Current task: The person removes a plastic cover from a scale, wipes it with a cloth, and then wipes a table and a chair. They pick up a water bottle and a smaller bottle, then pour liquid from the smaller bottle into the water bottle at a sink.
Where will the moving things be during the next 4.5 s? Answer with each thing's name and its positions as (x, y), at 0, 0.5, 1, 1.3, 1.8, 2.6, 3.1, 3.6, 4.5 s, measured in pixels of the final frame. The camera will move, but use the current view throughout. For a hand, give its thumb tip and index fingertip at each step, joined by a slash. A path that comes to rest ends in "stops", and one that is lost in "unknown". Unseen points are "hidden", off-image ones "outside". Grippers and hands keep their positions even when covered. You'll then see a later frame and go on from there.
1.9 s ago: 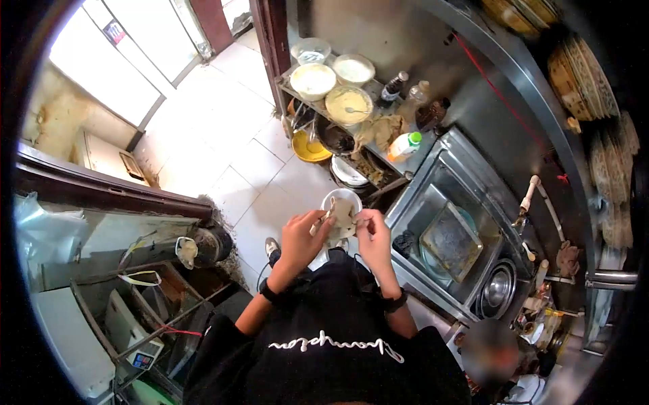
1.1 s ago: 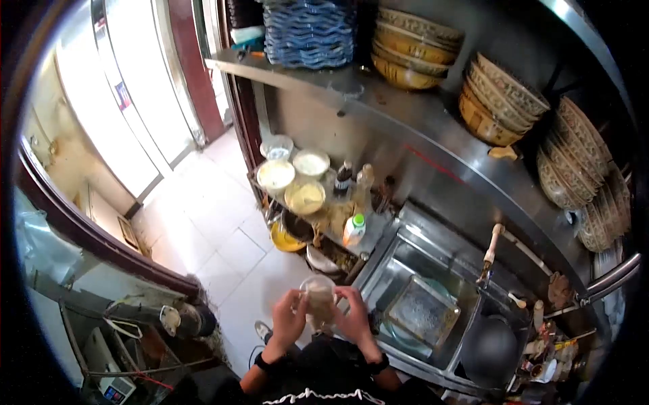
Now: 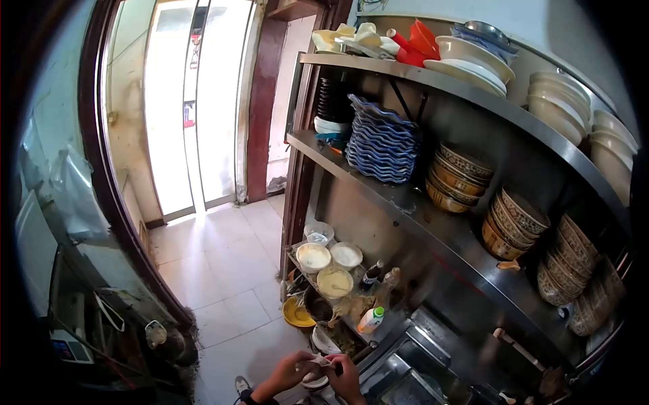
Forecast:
beige cleaning cloth: (317, 367) (308, 365) (297, 345) (297, 336) (255, 315) (169, 282) (182, 222) (184, 192) (187, 149)
metal swing door panel: (221, 106) (221, 106) (221, 106) (221, 106) (221, 106) (221, 106) (221, 106) (221, 106) (190, 110)
left hand: (314, 366)/(311, 359) (294, 355)/(296, 348) (280, 338)/(281, 328) (288, 330)/(294, 328) (237, 309)/(237, 307) (153, 268)/(158, 268) (173, 230)/(178, 233) (171, 193)/(169, 194) (186, 150)/(185, 150)
right hand: (323, 365)/(331, 362) (320, 357)/(327, 354) (309, 358)/(311, 356) (304, 311)/(303, 310) (288, 315)/(284, 309) (187, 286)/(183, 290) (185, 211)/(181, 214) (199, 182)/(194, 188) (190, 141)/(187, 143)

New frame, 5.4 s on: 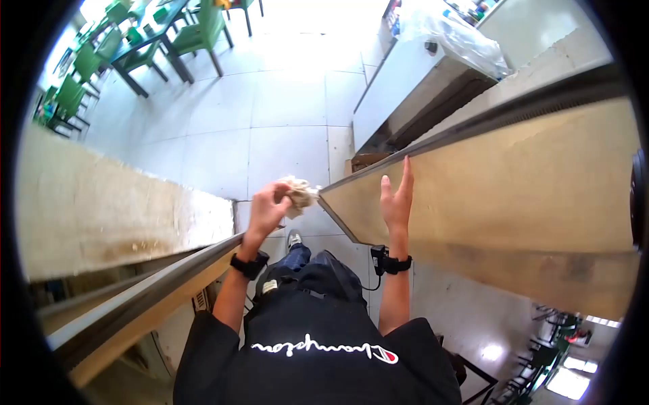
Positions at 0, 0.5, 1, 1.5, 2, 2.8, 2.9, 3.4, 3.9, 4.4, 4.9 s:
beige cleaning cloth: (297, 194) (275, 111) (331, 59) (349, 69) (335, 84) (345, 88) (346, 89) (342, 89) (322, 77) (284, 38) outside
metal swing door panel: (507, 192) (480, 210) outside stops
left hand: (287, 196)/(288, 187) (265, 109)/(265, 104) (322, 58)/(325, 55) (337, 33)/(348, 23) outside outside outside outside outside outside outside
right hand: (386, 177)/(409, 156) (416, 171)/(433, 159) (355, 164)/(353, 172) (351, 73)/(363, 67) (343, 88)/(349, 80) (351, 94)/(355, 85) (352, 95)/(356, 85) (349, 94)/(353, 84) (331, 75)/(333, 68) (292, 34)/(289, 31) outside

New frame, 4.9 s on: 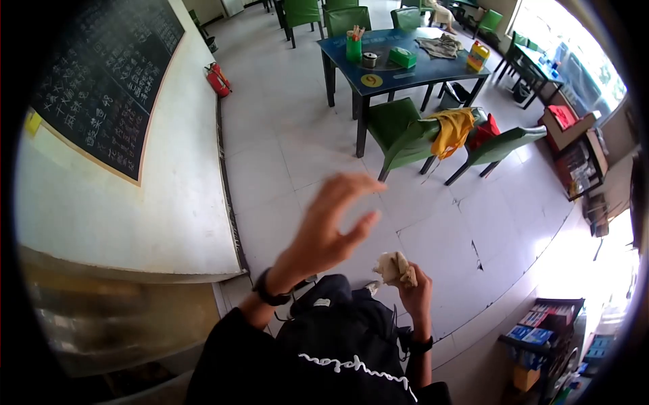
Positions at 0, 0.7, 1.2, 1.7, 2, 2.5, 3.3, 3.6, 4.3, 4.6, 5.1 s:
beige cleaning cloth: (396, 269) (437, 151) (446, 123) (455, 108) (462, 106) (467, 98) (473, 94) (477, 110) (498, 141) (502, 134) (507, 134)
left hand: (373, 218)/(375, 183) (439, 157)/(426, 158) (449, 123)/(438, 127) (457, 102)/(447, 111) (464, 102)/(457, 109) (470, 95)/(465, 101) (475, 92)/(472, 101) (480, 105)/(477, 113) (497, 148)/(492, 145) (504, 145)/(497, 137) (507, 150)/(504, 140)
right hand: (399, 275)/(403, 264) (481, 144)/(475, 142) (488, 112)/(483, 115) (490, 61)/(490, 61) (481, 58)/(483, 53) (476, 52)/(480, 55) (478, 90)/(475, 86) (485, 113)/(475, 112) (512, 151)/(507, 148) (512, 142)/(509, 139) (519, 141)/(519, 139)

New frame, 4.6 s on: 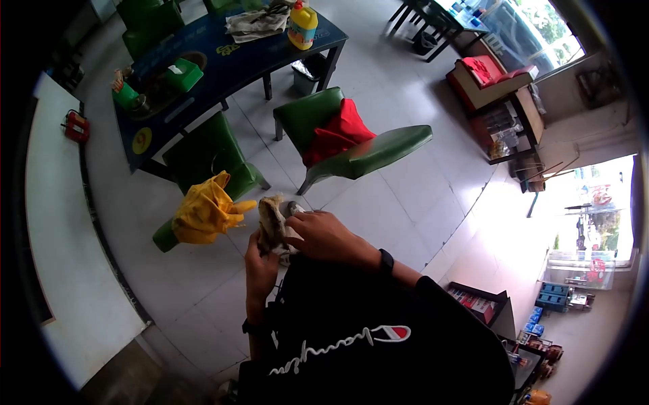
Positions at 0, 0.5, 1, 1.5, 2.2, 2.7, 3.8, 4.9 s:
beige cleaning cloth: (273, 224) (282, 224) (318, 230) (389, 211) (476, 132) (484, 90) (453, 41) (469, 54)
large clear water bottle with blue label: (460, 10) (460, 10) (460, 10) (460, 10) (460, 10) (460, 10) (460, 10) (444, 32)
blue pump cap: hidden hidden hidden hidden hidden hidden (463, 1) (460, 21)
left hand: (275, 247)/(267, 227) (285, 252)/(282, 230) (303, 246)/(299, 244) (365, 220)/(363, 214) (472, 133)/(462, 139) (481, 85)/(480, 91) (455, 40)/(455, 45) (472, 56)/(472, 61)
right hand: (289, 242)/(292, 229) (302, 242)/(307, 233) (343, 248)/(347, 239) (426, 214)/(425, 206) (488, 140)/(488, 134) (495, 103)/(494, 102) (468, 15)/(467, 14) (454, 22)/(454, 24)

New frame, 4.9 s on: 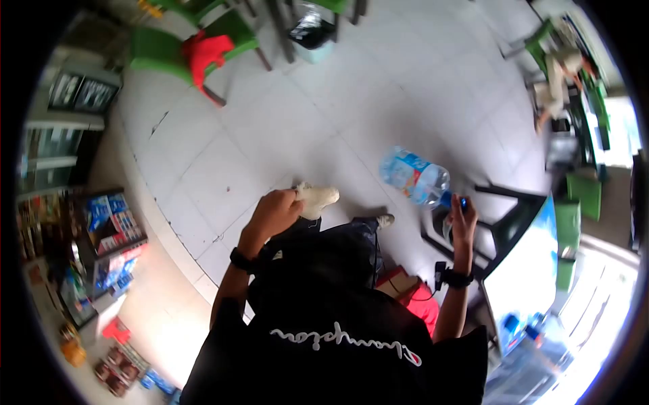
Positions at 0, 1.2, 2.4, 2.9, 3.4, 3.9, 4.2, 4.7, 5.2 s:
beige cleaning cloth: (315, 199) (93, 113) (95, 60) (102, 13) hidden hidden outside outside outside
large clear water bottle with blue label: (416, 177) (97, 96) (110, 21) (120, 14) (135, 8) hidden hidden hidden outside
blue pump cap: (453, 201) (89, 66) (103, 18) (115, 10) hidden hidden hidden hidden outside
metal swing door panel: hidden hidden (96, 14) hidden hidden hidden outside hidden hidden
left hand: (301, 200)/(292, 203) (85, 113)/(88, 111) (90, 56)/(91, 57) (97, 12)/(98, 13) unknown
right hand: (453, 196)/(452, 205) (108, 48)/(110, 51) (111, 16)/(113, 17) (121, 10)/(122, 11) (133, 9)/(133, 11) (121, 6)/(122, 6) outside outside outside

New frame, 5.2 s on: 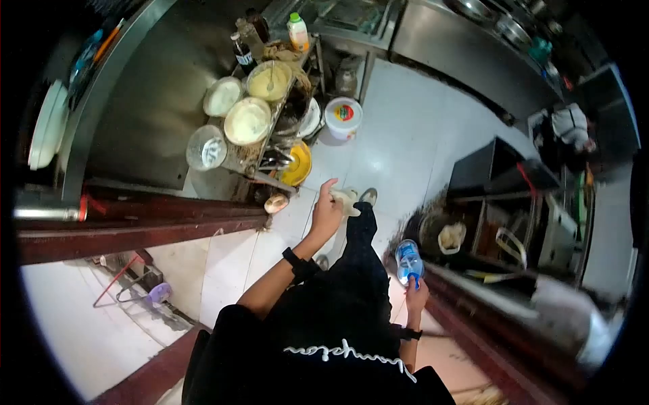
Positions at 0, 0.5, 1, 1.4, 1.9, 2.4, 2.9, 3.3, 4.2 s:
beige cleaning cloth: (345, 201) (370, 45) outside stops
large clear water bottle with blue label: (409, 262) (440, 74) (416, 1) outside outside outside outside outside outside
blue pump cap: (415, 280) (462, 83) outside outside outside outside outside outside outside
left hand: (340, 200)/(338, 183) (376, 40)/(367, 31) outside outside outside outside outside outside outside
right hand: (411, 277)/(411, 282) (462, 81)/(464, 88) outside/(439, 1) outside outside outside outside outside outside

